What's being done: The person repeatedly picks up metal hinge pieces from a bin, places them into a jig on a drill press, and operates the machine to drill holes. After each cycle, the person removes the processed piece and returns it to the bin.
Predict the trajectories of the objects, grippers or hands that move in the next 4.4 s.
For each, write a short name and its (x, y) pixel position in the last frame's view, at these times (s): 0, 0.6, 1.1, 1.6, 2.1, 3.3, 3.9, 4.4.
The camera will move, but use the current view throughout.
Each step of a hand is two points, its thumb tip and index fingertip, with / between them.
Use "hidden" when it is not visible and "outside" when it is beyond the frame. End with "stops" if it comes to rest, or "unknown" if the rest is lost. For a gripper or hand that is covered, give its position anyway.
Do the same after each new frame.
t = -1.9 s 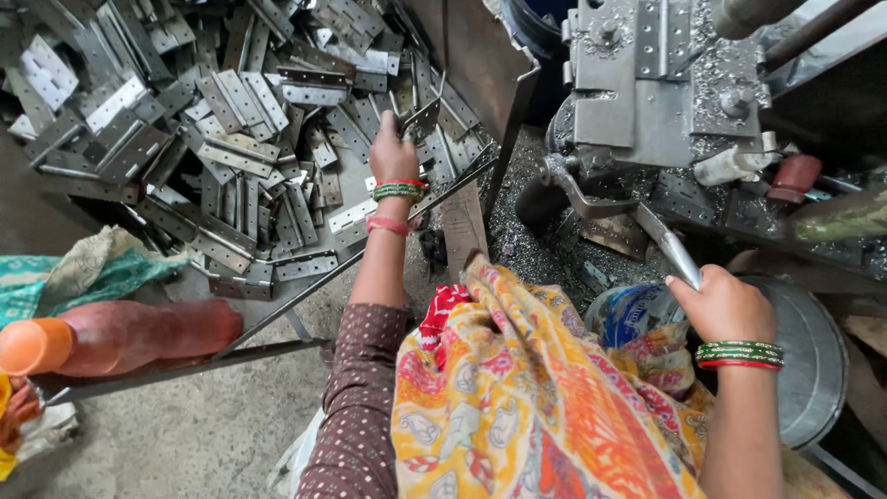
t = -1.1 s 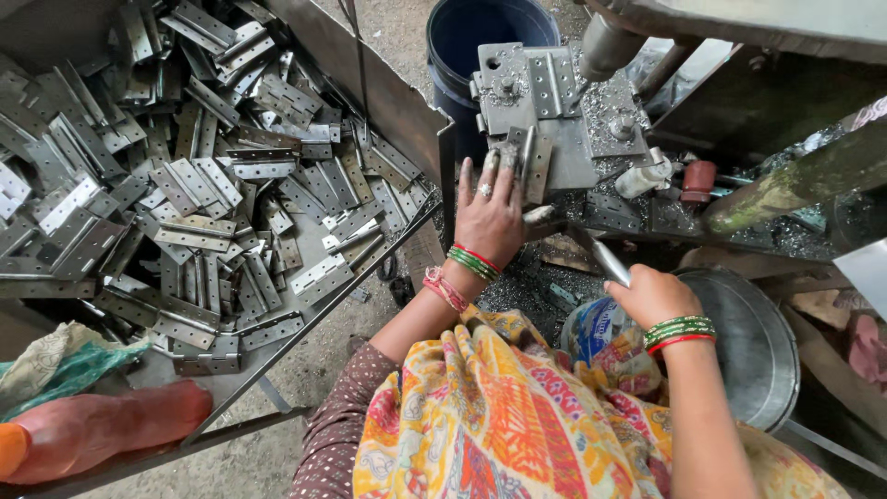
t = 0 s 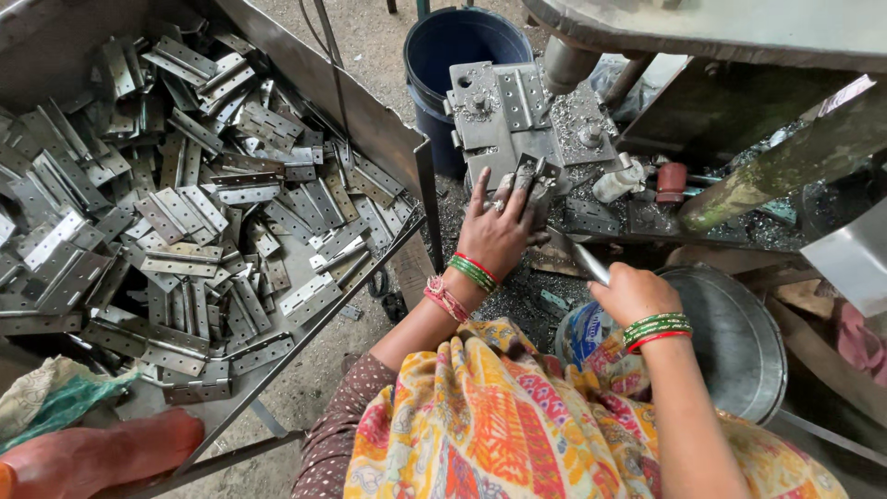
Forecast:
steel hinge: (523, 100) (523, 100) (523, 100) (516, 90) (512, 85) hidden hidden hidden
brownish steel hinge: (535, 177) (539, 155) (522, 179) (529, 145) (526, 139) (515, 94) (546, 193) (504, 156)
left hand: (523, 224)/(530, 196) (539, 209)/(554, 181) (526, 225)/(513, 192) (534, 180)/(526, 156) (527, 171)/(518, 149) (529, 135)/(516, 133) (546, 224)/(545, 204) (540, 198)/(538, 172)

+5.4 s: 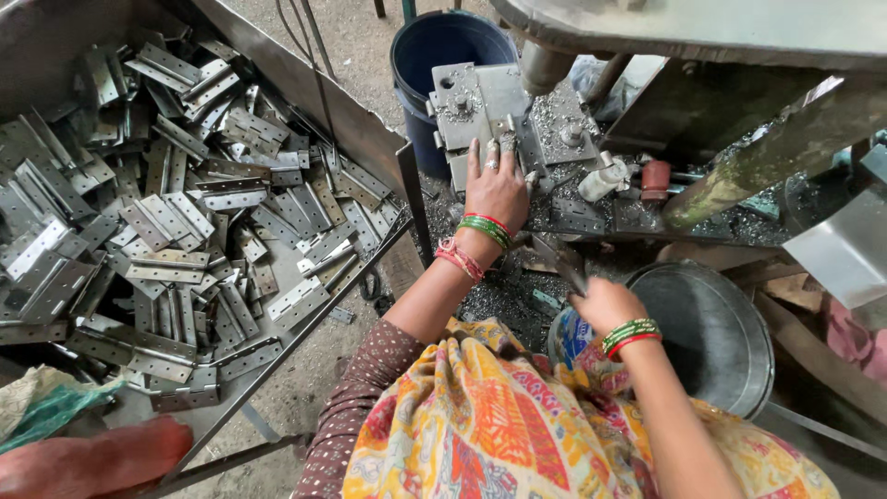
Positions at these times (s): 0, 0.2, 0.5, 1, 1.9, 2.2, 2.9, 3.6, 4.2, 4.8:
metal lever handle: (557, 262) (562, 259) (555, 268) (555, 264) (577, 245) (577, 247) (575, 257) (572, 257) (568, 259) (559, 266)
brownish steel hinge: (511, 143) (512, 130) (510, 133) (508, 108) (514, 99) (514, 99) (514, 99) (514, 99) (514, 99) (505, 93)
steel hinge: hidden hidden hidden hidden hidden (283, 200) (329, 222) (516, 174) (528, 172) (520, 154)
left hand: (526, 173)/(511, 153) (515, 163)/(509, 146) (512, 160)/(504, 143) (517, 157)/(508, 149) (344, 208)/(314, 196) (313, 217)/(294, 200) (334, 231)/(328, 219) (513, 221)/(505, 173) (551, 207)/(527, 186) (534, 184)/(515, 164)
right hand: (572, 295)/(587, 297) (576, 292)/(592, 291) (564, 298)/(585, 300) (565, 299)/(583, 303) (595, 285)/(625, 291) (596, 286)/(624, 292) (588, 290)/(616, 297) (584, 291)/(607, 296) (583, 293)/(603, 292) (576, 298)/(593, 299)

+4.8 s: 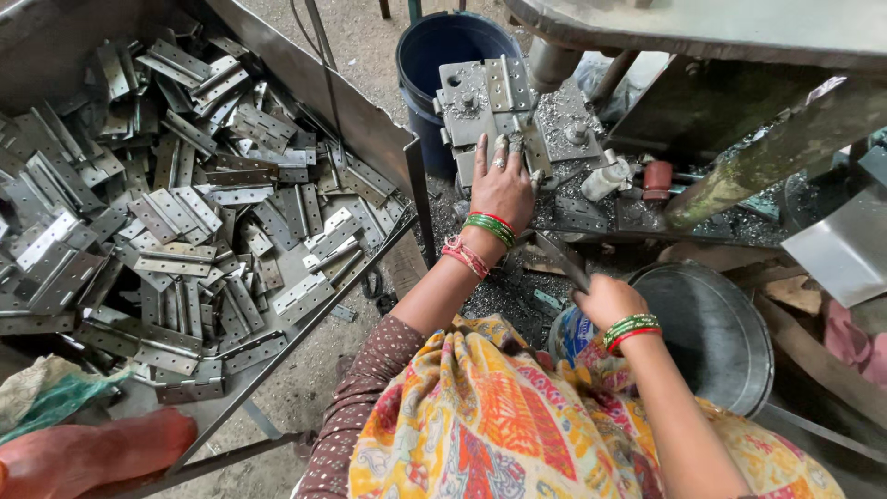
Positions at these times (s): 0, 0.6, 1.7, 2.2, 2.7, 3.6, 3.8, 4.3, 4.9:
steel hinge: (521, 146) (522, 138) (517, 92) (519, 109) (552, 150) (524, 137) (525, 137) (524, 143) (521, 128)
left hand: (535, 175)/(517, 156) (531, 170)/(517, 167) (521, 133)/(512, 135) (530, 152)/(515, 159) (554, 190)/(553, 183) (536, 166)/(519, 144) (532, 166)/(522, 142) (535, 178)/(516, 161) (529, 165)/(515, 149)
right hand: (576, 291)/(593, 293) (583, 288)/(599, 291) (588, 282)/(605, 283) (585, 288)/(607, 290) (585, 283)/(610, 285) (586, 280)/(602, 279) (586, 283)/(601, 284) (581, 279)/(595, 280) (581, 285)/(599, 289)

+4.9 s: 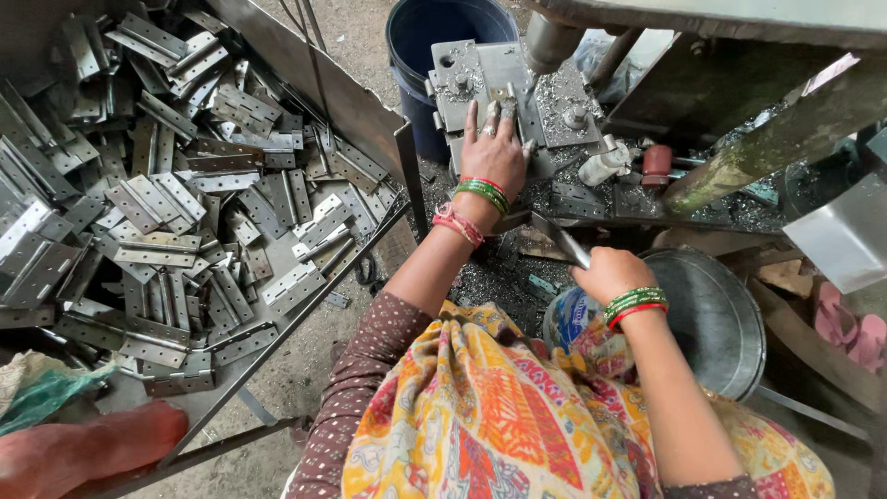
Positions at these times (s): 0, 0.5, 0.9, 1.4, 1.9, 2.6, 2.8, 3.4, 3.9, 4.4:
metal lever handle: (559, 238) (561, 239) (557, 253) (571, 261) (576, 231) (567, 249) (562, 243) (561, 245) stops
steel hinge: (513, 114) (507, 101) (506, 98) (506, 77) (506, 77) (506, 77) (506, 77) (502, 78) (505, 72) (502, 69)
steel hinge: hidden hidden hidden hidden (267, 190) (468, 146) (500, 157) (516, 138) (514, 133) (513, 130)
left hand: (521, 152)/(506, 136) (516, 136)/(503, 128) (513, 142)/(505, 136) (516, 152)/(521, 135) (299, 210)/(279, 195) (437, 178)/(429, 147) (477, 184)/(458, 157) (527, 169)/(514, 147) (524, 173)/(509, 155) (533, 158)/(511, 147)
right hand: (573, 276)/(592, 279) (574, 275)/(594, 277) (566, 283)/(587, 286) (572, 291)/(594, 296) (589, 272)/(620, 278) (579, 280)/(602, 284) (577, 278)/(598, 278) (581, 278)/(598, 277) (578, 277)/(591, 278) (572, 280)/(591, 282)

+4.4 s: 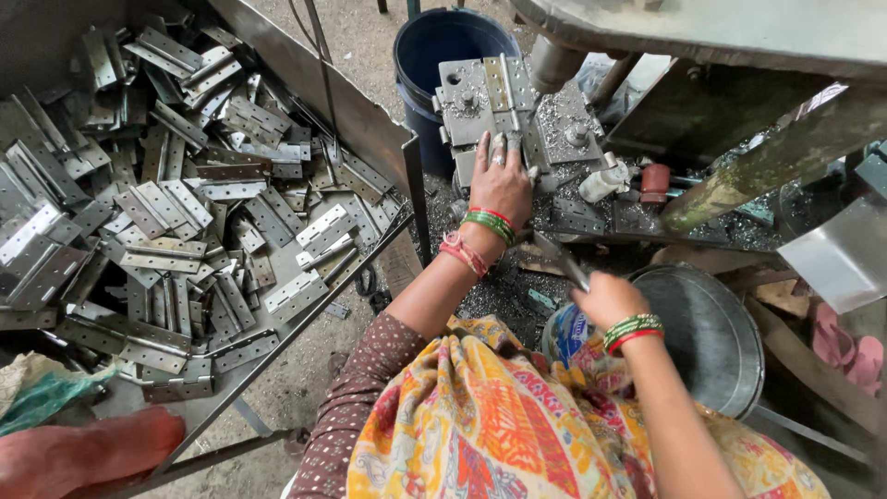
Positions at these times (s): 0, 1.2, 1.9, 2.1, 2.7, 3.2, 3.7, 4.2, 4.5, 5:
steel hinge: (517, 141) (516, 112) (514, 108) (511, 103) (513, 103) (552, 197) (513, 137) (527, 146) (523, 149) (521, 151)
left hand: (536, 168)/(515, 158) (528, 151)/(513, 147) (518, 152)/(507, 143) (521, 154)/(513, 145) (526, 133)/(510, 127) (545, 215)/(542, 207) (517, 160)/(496, 137) (538, 181)/(522, 152) (534, 180)/(518, 152) (536, 179)/(516, 157)

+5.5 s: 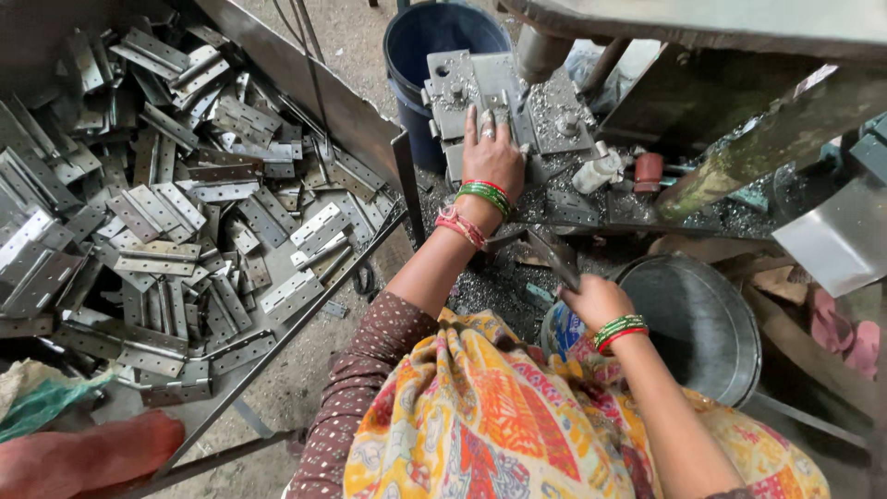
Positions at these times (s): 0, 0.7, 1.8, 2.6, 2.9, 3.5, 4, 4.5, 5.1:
metal lever handle: (552, 258) (557, 244) (575, 236) (570, 250) (565, 252) (557, 272) (562, 259) stops
steel hinge: (507, 121) (501, 91) (511, 90) (511, 90) (511, 90) (506, 81) hidden hidden hidden
steel hinge: hidden hidden (269, 188) (482, 143) (526, 164) (519, 140) (505, 93) (506, 136) (508, 129)
left hand: (521, 149)/(501, 132) (517, 137)/(501, 131) (285, 204)/(252, 194) (479, 162)/(465, 124) (524, 217)/(500, 176) (512, 161)/(498, 134) (501, 124)/(492, 95) (488, 158)/(481, 146) (515, 169)/(505, 167)
right hand: (561, 287)/(580, 290) (569, 280)/(590, 281) (592, 275)/(623, 282) (582, 281)/(606, 283) (579, 284)/(598, 283) (570, 299)/(588, 303) (578, 294)/(593, 295) (579, 288)/(596, 288) (572, 292)/(588, 290)

